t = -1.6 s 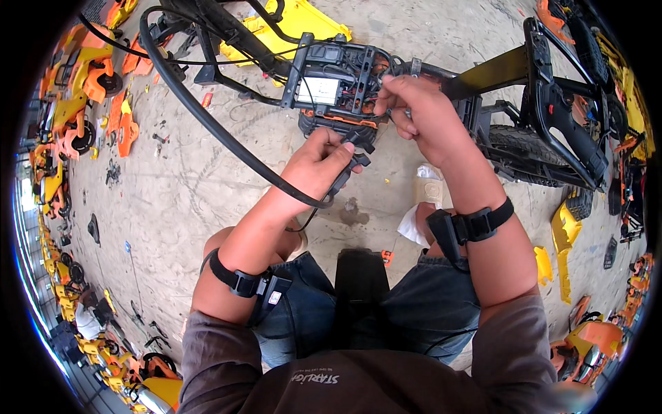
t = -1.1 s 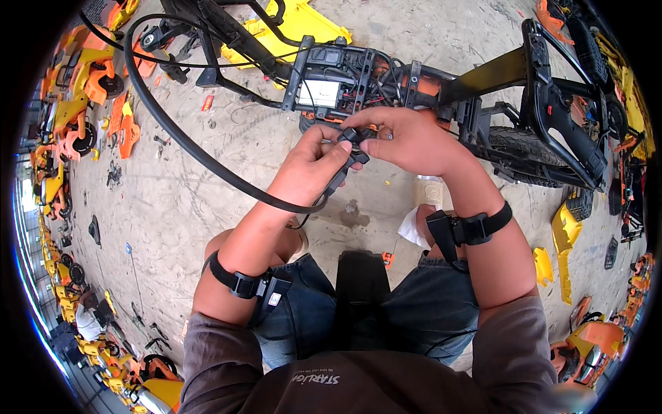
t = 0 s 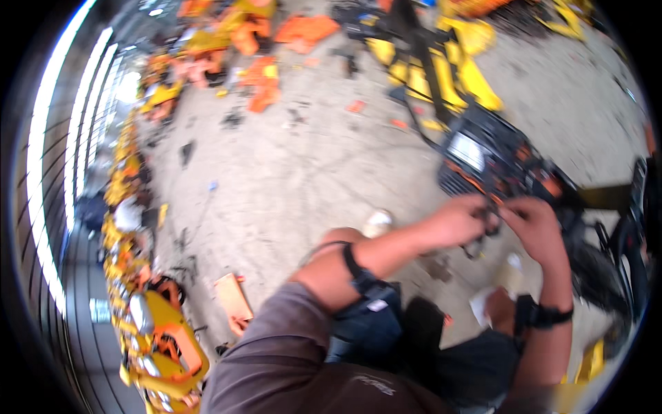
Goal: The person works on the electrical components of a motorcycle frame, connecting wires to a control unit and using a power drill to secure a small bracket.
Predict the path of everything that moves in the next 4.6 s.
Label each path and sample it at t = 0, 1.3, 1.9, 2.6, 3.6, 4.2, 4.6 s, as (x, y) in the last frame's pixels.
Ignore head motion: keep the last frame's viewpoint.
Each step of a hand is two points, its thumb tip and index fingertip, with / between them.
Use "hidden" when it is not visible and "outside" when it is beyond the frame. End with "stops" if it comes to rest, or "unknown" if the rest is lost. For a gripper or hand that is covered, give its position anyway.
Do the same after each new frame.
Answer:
black brake lever bracket with cable: (486, 221) (488, 219) (486, 226) (481, 233) (479, 251) (485, 230) (480, 227)
left hand: (492, 222)/(491, 218) (495, 219)/(489, 216) (495, 218)/(491, 221) (491, 219)/(489, 228) (489, 235)/(491, 238) (487, 226)/(485, 215) (483, 223)/(482, 217)
right hand: (503, 215)/(504, 209) (504, 215)/(505, 213) (504, 215)/(505, 212) (503, 221)/(504, 217) (514, 230)/(518, 222) (502, 220)/(503, 213) (497, 221)/(498, 214)

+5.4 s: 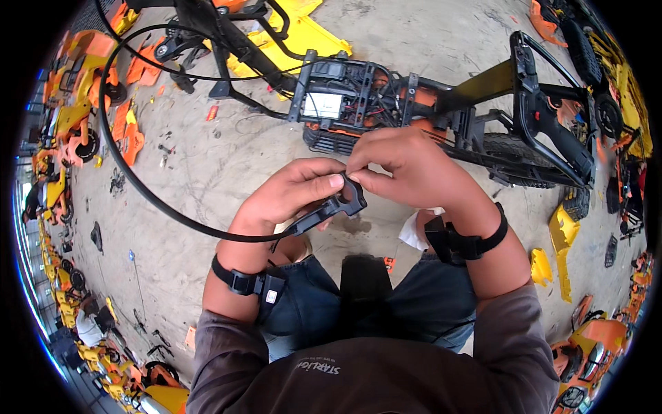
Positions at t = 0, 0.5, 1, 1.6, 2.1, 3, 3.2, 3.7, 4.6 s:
black brake lever bracket with cable: (341, 203) (347, 166) (368, 166) (361, 160) (350, 163) (308, 193) (303, 198) (293, 195) (264, 222)
black cordless power drill: (543, 116) (543, 116) (541, 104) (603, 107) (527, 142) (446, 137) (447, 143) (433, 164) (385, 177)
left hand: (340, 175)/(352, 184) (352, 138)/(359, 148) (372, 142)/(370, 154) (363, 138)/(361, 147) (351, 138)/(351, 146) (305, 165)/(318, 169) (295, 169)/(312, 175) (291, 168)/(300, 177) (271, 204)/(272, 209)
right hand: (361, 177)/(356, 170) (464, 80)/(478, 77) (545, 143)/(551, 106) (598, 150)/(602, 122) (524, 193)/(455, 100) (470, 196)/(424, 147) (468, 202)/(423, 151) (453, 217)/(414, 188) (412, 215)/(368, 194)

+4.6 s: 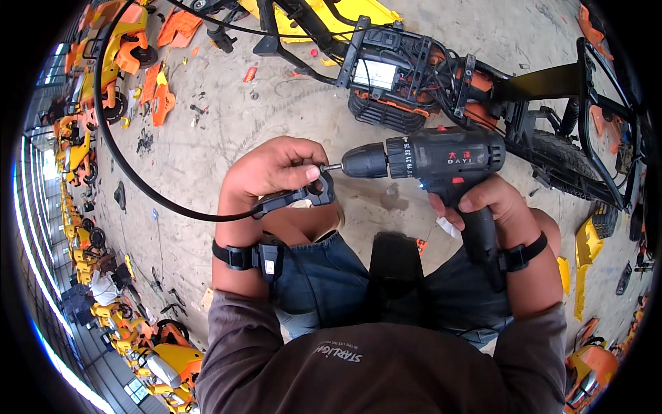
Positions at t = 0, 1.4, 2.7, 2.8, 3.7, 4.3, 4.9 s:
black brake lever bracket with cable: (310, 191) (302, 188) (381, 145) (386, 143) (412, 133) (427, 146) (408, 153)
black cordless power drill: (450, 160) (477, 130) (457, 76) stops
left hand: (321, 172)/(320, 177) (312, 171)/(317, 172) (405, 113)/(395, 128) (404, 112)/(392, 127) (408, 112)/(411, 114) (423, 125)/(424, 129) (402, 129)/(406, 137)
right hand: (474, 206)/(428, 175) (496, 184)/(452, 136) (408, 110)/(406, 109) (402, 109)/(399, 109) (408, 103)/(408, 107) (432, 111)/(426, 114) (410, 123)/(409, 123)

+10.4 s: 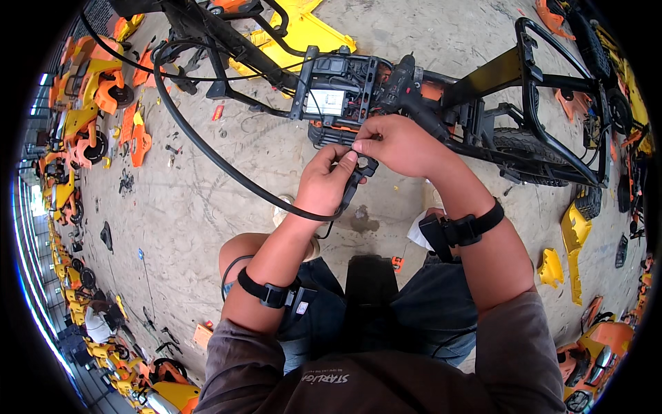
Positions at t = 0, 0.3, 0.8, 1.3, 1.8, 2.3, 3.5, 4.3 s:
black brake lever bracket with cable: (358, 173) (358, 172) (358, 172) (360, 172) (353, 174) (364, 171) (375, 170) (375, 167)
left hand: (352, 153)/(356, 156) (353, 152)/(357, 155) (353, 152)/(357, 155) (354, 153)/(357, 155) (348, 154)/(354, 157) (361, 157)/(364, 156) (368, 149)/(371, 155) (370, 149)/(372, 155)
right hand: (357, 147)/(363, 145) (360, 146)/(363, 145) (358, 145)/(364, 146) (359, 145)/(364, 145) (358, 146)/(358, 146) (363, 151)/(371, 148) (371, 144)/(377, 145) (371, 142)/(376, 142)

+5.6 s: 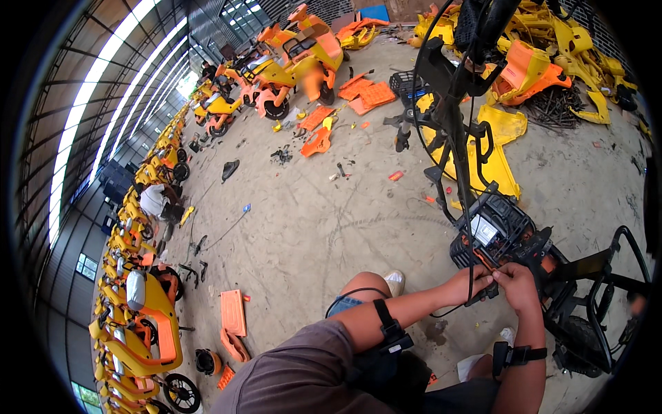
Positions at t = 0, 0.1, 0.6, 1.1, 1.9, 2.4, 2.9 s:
black brake lever bracket with cable: (486, 292) (485, 292) (485, 292) (483, 291) (479, 285) (476, 282) (474, 277)
left hand: (493, 276)/(490, 283) (492, 277)/(489, 283) (492, 276)/(489, 283) (489, 276)/(488, 281) (484, 269)/(484, 274) (481, 267)/(483, 271) (477, 260)/(480, 268)
right hand: (496, 275)/(498, 276) (496, 275)/(497, 275) (496, 273)/(498, 277) (495, 275)/(494, 274) (520, 255)/(515, 257) (506, 262)/(498, 268) (483, 268)/(480, 277)

